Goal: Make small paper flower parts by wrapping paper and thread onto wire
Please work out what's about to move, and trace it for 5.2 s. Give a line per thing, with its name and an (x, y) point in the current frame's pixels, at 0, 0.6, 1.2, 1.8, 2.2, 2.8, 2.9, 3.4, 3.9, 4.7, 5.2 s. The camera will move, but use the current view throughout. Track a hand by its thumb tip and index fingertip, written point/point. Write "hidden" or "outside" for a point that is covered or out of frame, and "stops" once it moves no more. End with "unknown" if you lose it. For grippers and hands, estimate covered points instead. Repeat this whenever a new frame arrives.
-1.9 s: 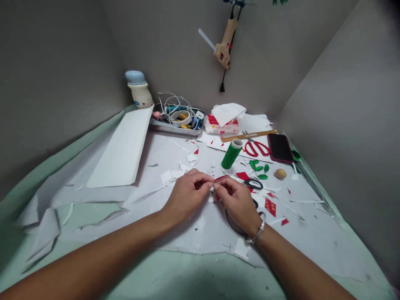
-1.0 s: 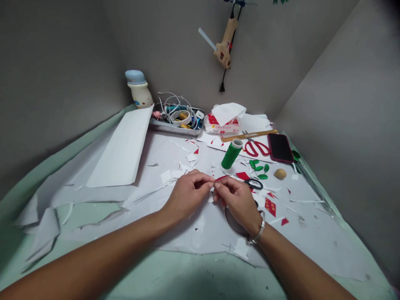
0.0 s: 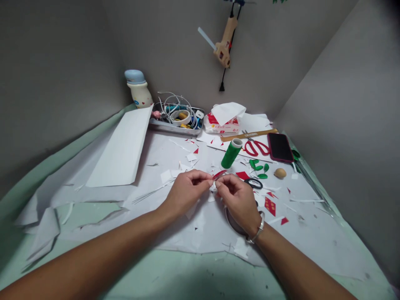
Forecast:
left hand: (212, 182)/(214, 182) (209, 183)/(214, 184) (210, 184)/(216, 185) (210, 185)/(216, 186) (210, 186)/(217, 187) (211, 185)/(215, 185) (212, 185)/(215, 184) (211, 186)/(215, 186) (212, 186)/(216, 188) (212, 186)/(216, 186) (208, 175)/(209, 174)
right hand: (217, 184)/(216, 186) (216, 183)/(214, 185) (215, 184)/(212, 186) (215, 184)/(212, 187) (216, 185)/(213, 188) (216, 184)/(212, 185) (217, 184)/(213, 184) (216, 185)/(211, 186) (217, 185)/(212, 188) (218, 185)/(214, 188) (236, 179)/(233, 182)

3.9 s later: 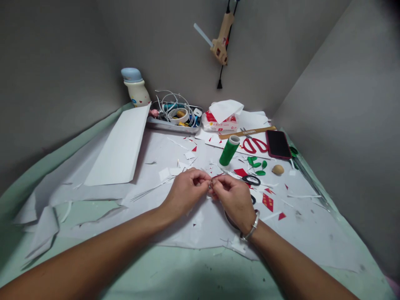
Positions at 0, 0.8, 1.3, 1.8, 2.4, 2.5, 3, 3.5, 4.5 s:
thin red and white paper strip: (216, 176) (215, 176) (210, 168) (210, 168) (215, 176) (220, 173) (214, 169) (216, 181) (211, 188)
left hand: (209, 183)/(213, 184) (209, 183)/(213, 183) (205, 172)/(206, 171) (206, 173)/(206, 173) (210, 180)/(209, 179) (210, 179)/(208, 172) (211, 172)/(212, 172) (217, 183)/(214, 186) (209, 194)/(209, 195)
right hand: (214, 182)/(210, 185) (215, 182)/(211, 185) (233, 175)/(230, 178) unknown

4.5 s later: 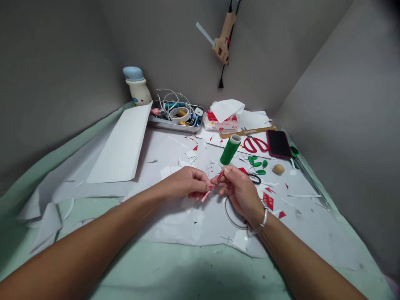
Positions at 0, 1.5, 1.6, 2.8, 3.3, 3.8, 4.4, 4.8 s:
left hand: (211, 192)/(211, 193) (210, 190)/(211, 195) (210, 191)/(212, 195) (213, 192)/(214, 192) (212, 191)/(213, 194) (213, 191)/(211, 192) (213, 189)/(212, 189) (216, 180)/(212, 192)
right hand: (223, 168)/(222, 176) (220, 170)/(218, 177) (220, 170)/(218, 178) (221, 170)/(221, 177) (221, 171)/(220, 178) (221, 171)/(220, 178) (223, 169)/(221, 177) (231, 166)/(228, 173)

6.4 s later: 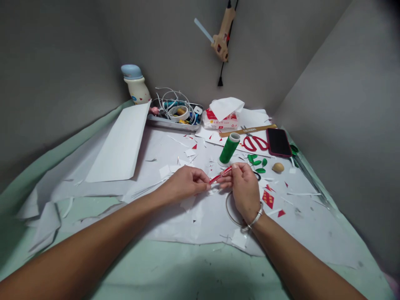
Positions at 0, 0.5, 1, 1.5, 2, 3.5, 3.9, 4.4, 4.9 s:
thin red and white paper strip: (218, 177) (219, 176) (218, 177) (220, 174) (219, 173) (215, 172) (214, 173) (220, 165) (211, 176)
left hand: (210, 188)/(209, 188) (211, 188)/(210, 193) (210, 187)/(210, 192) (213, 177)/(208, 187) (212, 181)/(208, 186) (209, 180)/(212, 178) (207, 181)/(211, 178) (198, 154)/(204, 158) (213, 178)/(215, 177)
right hand: (233, 163)/(232, 168) (232, 163)/(231, 168) (233, 163)/(232, 168) (236, 161)/(235, 167) (236, 161)/(232, 167) (229, 164)/(224, 170) (232, 162)/(225, 170) (236, 161)/(231, 172) (224, 166)/(221, 180)

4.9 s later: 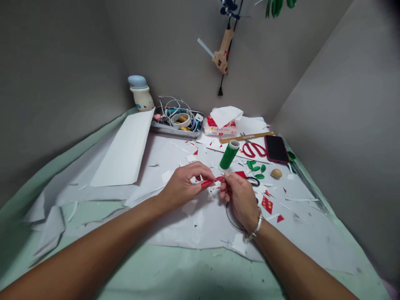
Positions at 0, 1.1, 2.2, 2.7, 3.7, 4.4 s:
thin red and white paper strip: (213, 181) (196, 177) (200, 164) (193, 159) (195, 160) (197, 162)
black-handled scissors: (251, 182) (241, 184) (239, 175) (223, 178) stops
left hand: (215, 183)/(217, 182) (202, 164)/(200, 164) (204, 166)/(202, 164) (207, 170)/(206, 167) (204, 175)/(205, 167) (206, 169)/(205, 166)
right hand: (225, 172)/(222, 185) (254, 191)/(242, 181) (251, 189)/(238, 170) (233, 191)/(220, 172) stops

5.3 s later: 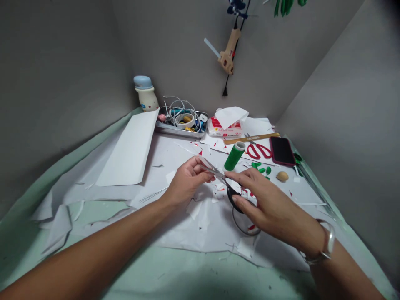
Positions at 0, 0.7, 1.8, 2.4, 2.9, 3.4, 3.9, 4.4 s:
thin red and white paper strip: (205, 163) (206, 164) (206, 164) (210, 168) (210, 168) (220, 187) (222, 179) (225, 173)
black-handled scissors: (225, 179) (225, 179) (225, 179) (248, 172) (251, 189) (269, 190) stops
left hand: (214, 175)/(213, 167) (215, 175)/(212, 166) (215, 175)/(211, 166) (216, 172)/(210, 169) (214, 172)/(206, 168) (221, 187)/(217, 186) (218, 174)/(217, 173) (218, 172)/(218, 167)
right hand: (237, 197)/(224, 175) (237, 196)/(222, 176) (236, 197)/(224, 175) (257, 190)/(247, 168) (260, 191)/(251, 183) (227, 183)/(222, 194) (230, 180)/(229, 186) (238, 173)/(237, 182)

